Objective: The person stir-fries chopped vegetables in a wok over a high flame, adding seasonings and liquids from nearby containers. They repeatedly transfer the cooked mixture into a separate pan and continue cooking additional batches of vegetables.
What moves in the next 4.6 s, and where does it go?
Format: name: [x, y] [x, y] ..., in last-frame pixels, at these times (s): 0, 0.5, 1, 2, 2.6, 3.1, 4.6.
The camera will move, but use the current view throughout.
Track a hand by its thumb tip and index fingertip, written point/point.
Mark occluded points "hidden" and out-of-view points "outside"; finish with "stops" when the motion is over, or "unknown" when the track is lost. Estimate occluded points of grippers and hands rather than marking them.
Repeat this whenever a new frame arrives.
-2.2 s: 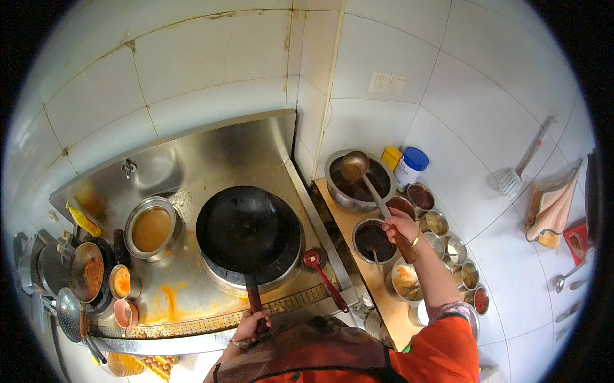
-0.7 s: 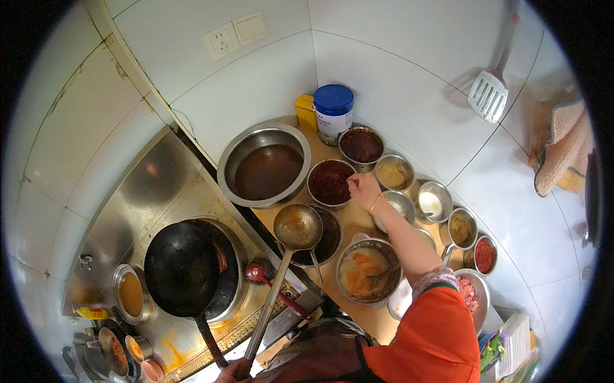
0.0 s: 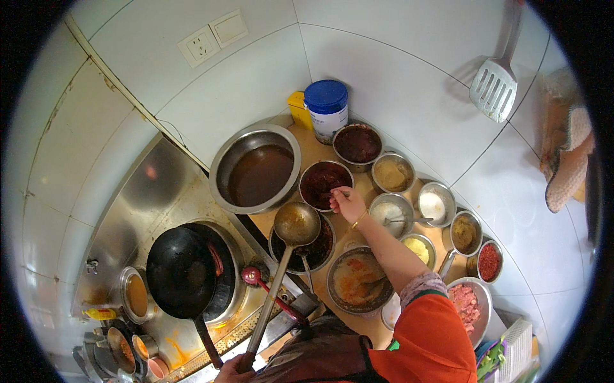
long steel ladle with wooden grip: [277, 278] [282, 273] [289, 265] [295, 246] [279, 282] [195, 297] hidden
small metal sauce spoon: [330, 193] [322, 220] [333, 209] [364, 160] [354, 187] [354, 187] hidden
left hand: [253, 372]/[251, 358] [253, 381]/[253, 359] [256, 370]/[255, 357] [263, 348]/[263, 332] [250, 380]/[250, 365] [247, 377]/[242, 363] outside
right hand: [336, 190]/[331, 193] [337, 240]/[330, 228] [351, 234]/[344, 221] [381, 159]/[374, 158] [358, 189]/[361, 177] [236, 335]/[230, 329] [208, 309]/[214, 314]

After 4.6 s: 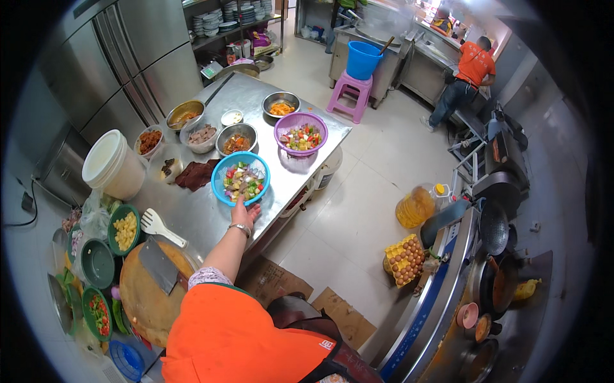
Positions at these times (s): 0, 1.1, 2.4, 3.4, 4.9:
purple plastic colander basket: [300, 134] [356, 191] outside [377, 273] [253, 184]
light blue plastic colander basket: [241, 179] [233, 174] [233, 174] [233, 174] [193, 235]
left hand: [243, 195]/[249, 199] [328, 203]/[330, 194] outside [295, 218]/[291, 205] [182, 219]/[171, 209]
right hand: outside outside outside [385, 306]/[380, 303] [291, 206]/[284, 207]

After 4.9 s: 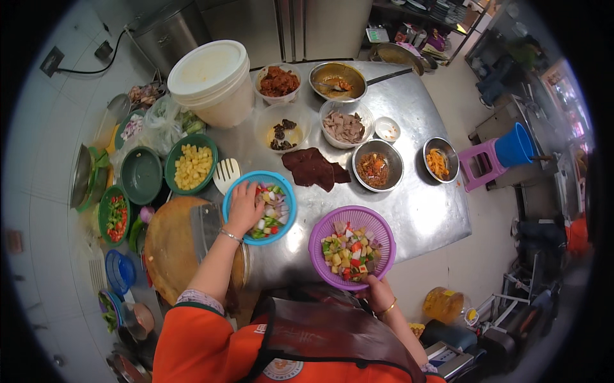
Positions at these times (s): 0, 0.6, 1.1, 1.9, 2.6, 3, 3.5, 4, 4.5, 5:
purple plastic colander basket: [352, 247] [382, 237] [420, 232] [335, 232] [259, 196] stops
light blue plastic colander basket: [260, 207] [226, 173] [226, 173] [237, 175] [229, 187] [314, 215] [399, 272] [425, 276] [408, 284] [403, 275]
handful of cooked meat slices: hidden hidden hidden hidden hidden hidden hidden hidden [335, 135] [370, 126]
left hand: [260, 203]/[255, 184] [330, 126]/[331, 121] [333, 113]/[333, 112] [232, 192]/[216, 181] [186, 200]/[185, 190] [235, 206]/[234, 176] [357, 239]/[360, 229] [374, 218]/[375, 210] [336, 127]/[336, 124] [368, 128]/[369, 129]
right hand: [365, 278]/[359, 269] [381, 275]/[379, 262] [412, 269]/[408, 256] [356, 255]/[348, 257] [296, 237]/[300, 241] [335, 256]/[327, 241] [414, 318]/[409, 311] [423, 317]/[420, 308] [401, 315]/[399, 304] [395, 309]/[392, 300]

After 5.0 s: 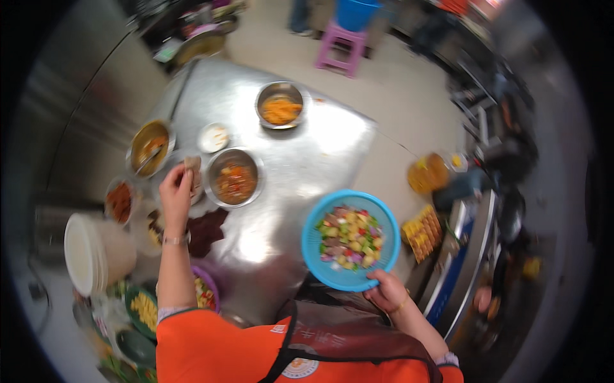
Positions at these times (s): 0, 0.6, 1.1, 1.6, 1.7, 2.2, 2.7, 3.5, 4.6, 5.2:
black wok with wooden handle: hidden [424, 361] [424, 361] [424, 361] [424, 361] [424, 361] [425, 376] [426, 379] [427, 373] [431, 365]
long steel ladle with wooden grip: hidden outside outside outside outside outside outside outside outside [413, 381]
light blue plastic colander basket: [350, 240] [428, 323] outside outside outside outside hidden hidden hidden hidden
handful of cooked meat slices: [193, 170] [431, 318] hidden hidden hidden hidden hidden hidden hidden hidden
left hand: [193, 174]/[195, 172] [292, 200]/[304, 194] [363, 295]/[372, 297] [369, 315]/[369, 316] [365, 336]/[365, 338] [394, 338]/[394, 335] [390, 369]/[388, 367] [383, 374]/[380, 373] [387, 368]/[385, 367] [393, 356]/[389, 354]
right hand: [370, 273]/[363, 265] [401, 340]/[405, 336] outside outside outside outside outside outside outside outside

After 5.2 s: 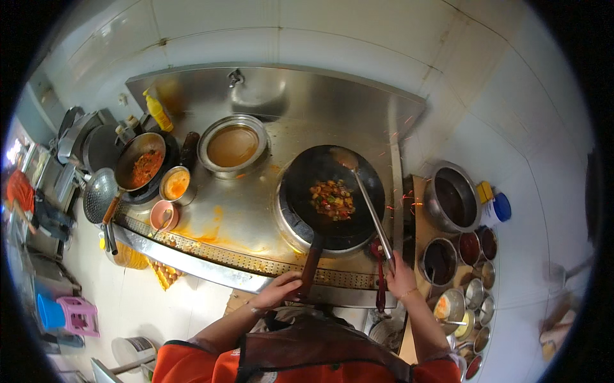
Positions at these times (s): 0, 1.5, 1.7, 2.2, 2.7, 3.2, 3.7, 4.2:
long steel ladle with wooden grip: [370, 209] [352, 233] [369, 249] [375, 256] [372, 257] [363, 247] [336, 244] [336, 244]
left hand: [297, 281]/[301, 281] [316, 264]/[317, 266] [319, 266]/[316, 269] [313, 275]/[307, 282] [312, 276]/[307, 281] [312, 271]/[307, 276] [260, 289]/[266, 291] [240, 295]/[246, 297]
right hand: [390, 274]/[395, 252] [371, 272]/[372, 247] [394, 290]/[391, 266] [402, 300]/[399, 272] [398, 300]/[395, 273] [382, 293]/[382, 270] [329, 319]/[330, 315] [325, 311]/[330, 308]

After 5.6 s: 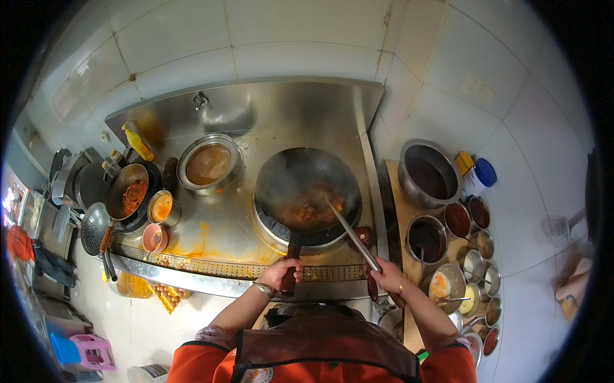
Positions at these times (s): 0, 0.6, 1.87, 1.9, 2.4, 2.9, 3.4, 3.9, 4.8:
long steel ladle with wooden grip: [354, 238] [348, 230] [332, 231] [335, 227] [339, 225] [344, 212] [350, 227] [348, 231] [351, 242]
left hand: [298, 261]/[297, 265] [290, 294]/[285, 303] [297, 262]/[296, 264] [298, 261]/[297, 263] [298, 262]/[297, 264] [297, 262]/[295, 264] [290, 282]/[287, 286] [289, 288]/[283, 297] [297, 269]/[293, 277]
right hand: [369, 274]/[372, 261] [372, 273]/[373, 252] [355, 275]/[354, 253] [352, 267]/[352, 245] [350, 258]/[353, 237] [347, 241]/[350, 218] [380, 274]/[377, 249] [376, 273]/[372, 248] [380, 281]/[374, 258]

